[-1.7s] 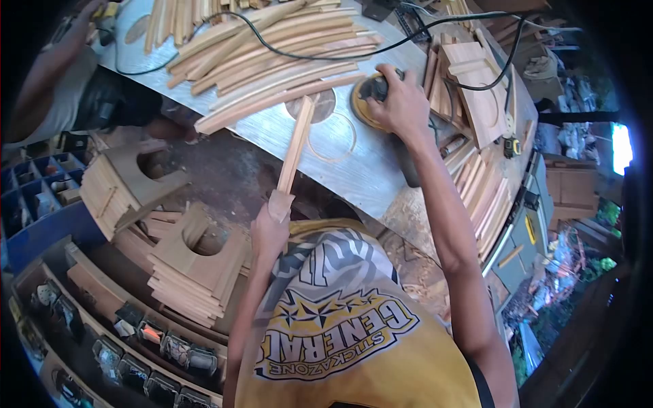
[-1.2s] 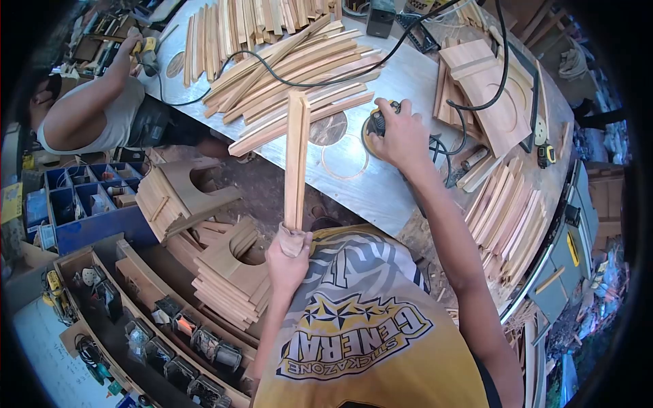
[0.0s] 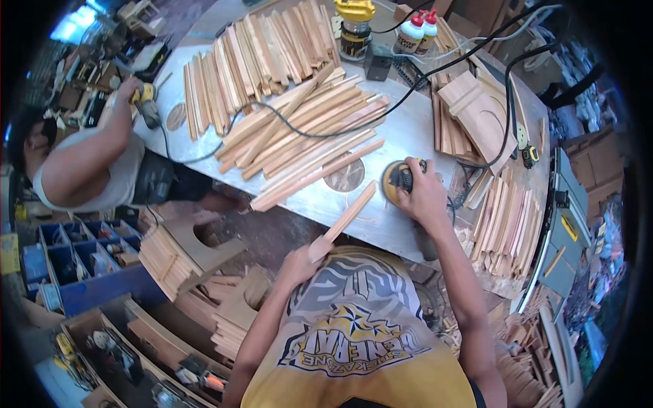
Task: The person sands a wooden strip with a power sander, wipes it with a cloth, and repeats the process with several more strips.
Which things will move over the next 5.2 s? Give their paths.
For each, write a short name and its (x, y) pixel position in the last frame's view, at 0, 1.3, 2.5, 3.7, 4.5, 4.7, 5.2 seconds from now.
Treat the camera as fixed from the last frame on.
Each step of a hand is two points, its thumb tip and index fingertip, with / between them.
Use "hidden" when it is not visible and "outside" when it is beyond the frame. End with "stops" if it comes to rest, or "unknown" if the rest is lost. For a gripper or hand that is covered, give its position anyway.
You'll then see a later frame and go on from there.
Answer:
yellow and black orbital sander: (403, 184) (398, 185) (417, 192) stops
small beige cloth: (319, 248) hidden (198, 217) (241, 229) (349, 284) (341, 278) (327, 291)
curved wooden strip: (347, 217) (316, 121) hidden hidden hidden hidden hidden
curved wooden strip: hidden hidden (183, 152) (239, 143) (361, 206) (359, 208) (346, 214)
left hand: (321, 257)/(311, 252) (258, 66)/(247, 71) (217, 211)/(217, 215) (259, 229)/(248, 215) (328, 272)/(351, 259) (334, 279)/(342, 264) (335, 298)/(333, 288)
right hand: (401, 192)/(404, 163) (392, 177)/(411, 152) (259, 116)/(267, 100) (269, 125)/(269, 119) (357, 172)/(348, 197) (348, 180)/(342, 201) (334, 225)/(326, 242)

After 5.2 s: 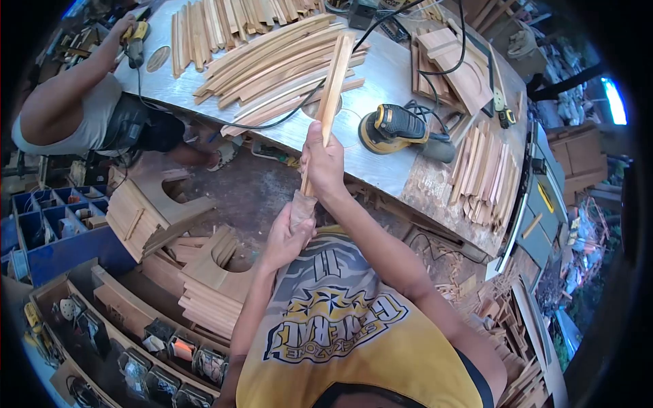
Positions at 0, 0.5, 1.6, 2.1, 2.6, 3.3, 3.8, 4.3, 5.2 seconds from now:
yellow and black orbital sander: (396, 128) (387, 129) (369, 136) (360, 158) (370, 156) (410, 118) (389, 140) (411, 118) (375, 168)
small beige cloth: (302, 210) (317, 211) (334, 192) (336, 189) (337, 203) (334, 216) (337, 214) (337, 214) (343, 198)
curved wooden strip: (325, 117) (338, 151) (350, 163) (351, 153) (356, 161) (354, 172) (358, 173) (359, 167) (361, 156)
left hand: (312, 216)/(309, 208) (332, 213)/(319, 208) (335, 205)/(327, 203) (338, 202)/(329, 200) (340, 212)/(331, 211) (334, 224)/(328, 223) (337, 224)/(331, 222) (341, 221)/(332, 219) (344, 209)/(337, 207)
right hand: (315, 119)/(304, 144) (395, 134)/(390, 99) (360, 137)/(360, 102) (357, 163)/(345, 142) (369, 161)/(362, 140) (405, 112)/(405, 88) (383, 138)/(385, 115) (406, 111)/(409, 90) (379, 170)/(374, 150)

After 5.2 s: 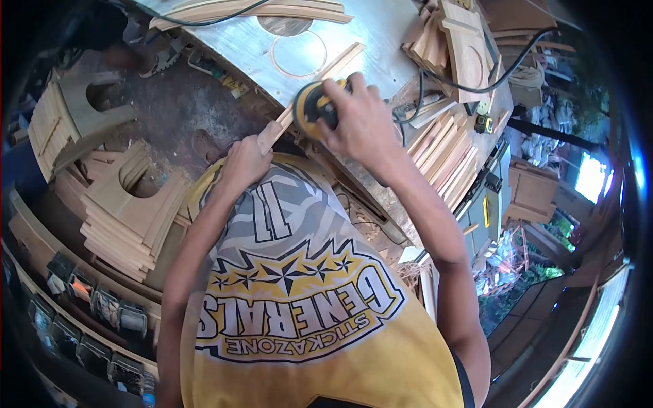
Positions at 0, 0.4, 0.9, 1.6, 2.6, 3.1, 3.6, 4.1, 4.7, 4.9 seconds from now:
yellow and black orbital sander: (322, 110) (306, 114) (341, 90) (400, 63) (413, 87) (402, 93) (386, 83) (324, 97) (364, 79) (394, 70)
small beige cloth: (269, 136) (273, 127) (277, 124) (148, 190) (244, 103) (249, 108) (248, 137) (262, 140) (265, 143) hidden
curved wooden strip: (309, 92) (321, 79) (317, 86) (200, 116) (193, 28) (250, 59) (280, 108) (290, 124) (296, 122) (297, 118)
left hand: (267, 150)/(259, 145) (272, 147)/(262, 138) (275, 144)/(263, 134) (160, 193)/(153, 182) (229, 100)/(259, 70) (270, 108)/(261, 106) (264, 150)/(249, 133) (265, 153)/(252, 148) (264, 158)/(255, 150) (259, 162)/(249, 151)
right hand: (328, 115)/(331, 86) (316, 120)/(312, 88) (330, 101)/(337, 65) (374, 52)/(396, 30) (252, 98)/(249, 89) (362, 111)/(373, 68) (390, 90)/(396, 52) (327, 105)/(322, 71) (361, 74)/(372, 46) (391, 63)/(402, 36)

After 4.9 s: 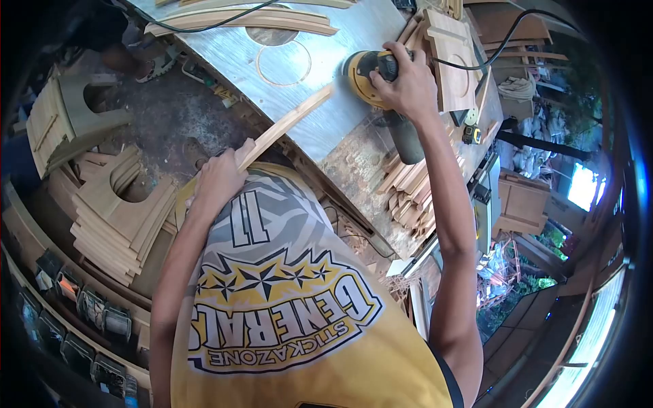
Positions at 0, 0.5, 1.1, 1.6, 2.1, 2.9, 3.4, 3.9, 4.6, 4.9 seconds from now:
yellow and black orbital sander: (375, 79) (298, 118) (359, 79) (353, 81) (342, 70) (365, 91) (365, 91) (365, 91) (355, 102) (345, 91)
small beige cloth: hidden hidden hidden hidden hidden (186, 19) (199, 131) (234, 156) (260, 162) (260, 164)
curved wooden strip: (281, 128) (263, 144) (135, 78) outside hidden hidden hidden hidden hidden hidden
curved wooden strip: hidden hidden hidden hidden hidden outside (290, 33) (291, 33) (300, 101) (293, 116)
left hand: (241, 169)/(231, 159) (243, 168)/(233, 156) (118, 146)/(102, 143) outside outside (231, 21)/(219, 15) (216, 136)/(213, 124) (232, 164)/(237, 150) (274, 169)/(260, 165) (266, 173)/(256, 171)
right hand: (371, 71)/(383, 44) (302, 124)/(299, 88) (354, 80)/(370, 51) (348, 79)/(366, 53) (340, 55)/(366, 38) (365, 10)/(395, 4) (280, 27)/(246, 21) (276, 59)/(227, 61) (362, 114)/(362, 80) (348, 98)/(357, 62)

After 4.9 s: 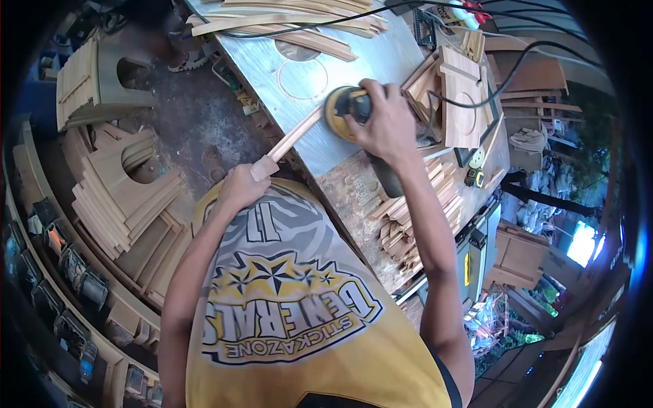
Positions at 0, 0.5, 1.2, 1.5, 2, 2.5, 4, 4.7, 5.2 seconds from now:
yellow and black orbital sander: (353, 113) (322, 118) (379, 94) (373, 91) (353, 102) (323, 119) (305, 144) (368, 96) (380, 101)
small beige cloth: (263, 168) (262, 170) (258, 173) (258, 173) (266, 167) (274, 167) (259, 174) (152, 198) (80, 164)
curved wooden strip: (302, 130) (292, 142) (305, 127) (304, 127) (304, 128) (298, 144) (303, 142) (213, 154) (234, 108)
left hand: (267, 177)/(258, 175) (260, 181)/(255, 176) (262, 180)/(254, 175) (260, 181)/(253, 177) (267, 178)/(258, 175) (268, 182)/(262, 176) (255, 185)/(249, 180) (152, 205)/(145, 194) (106, 157)/(95, 152)
right hand: (353, 117)/(365, 84) (316, 126)/(314, 95) (377, 87)/(391, 62) (374, 86)/(387, 58) (350, 97)/(360, 69) (321, 124)/(320, 94) (308, 158)/(303, 127) (359, 84)/(374, 57) (303, 130)/(303, 117)

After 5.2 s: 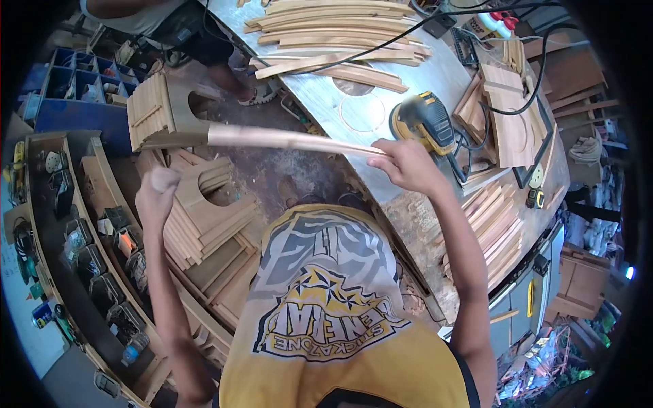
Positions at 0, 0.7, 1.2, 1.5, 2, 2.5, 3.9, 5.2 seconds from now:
yellow and black orbital sander: (425, 124) (425, 124) (426, 138) (386, 146) (382, 141) (424, 121) (417, 125) (435, 64)
small beige cloth: (162, 181) (320, 159) (335, 190) (343, 194) (344, 192) (336, 197) (315, 198) (296, 63)
curved wooden strip: (301, 142) (313, 138) (361, 163) (361, 175) (364, 173) (368, 168) (352, 176) (309, 18)
left hand: (187, 177)/(176, 172) (322, 156)/(332, 157) (345, 201)/(335, 196) (348, 202)/(338, 197) (345, 202)/(336, 197) (340, 206)/(331, 200) (315, 206)/(305, 201) (316, 65)/(311, 64)
right hand: (362, 160)/(362, 148) (346, 174)/(346, 160) (425, 141)/(430, 105) (391, 156)/(388, 120) (386, 145)/(385, 115) (422, 114)/(430, 85) (416, 126)/(419, 98) outside

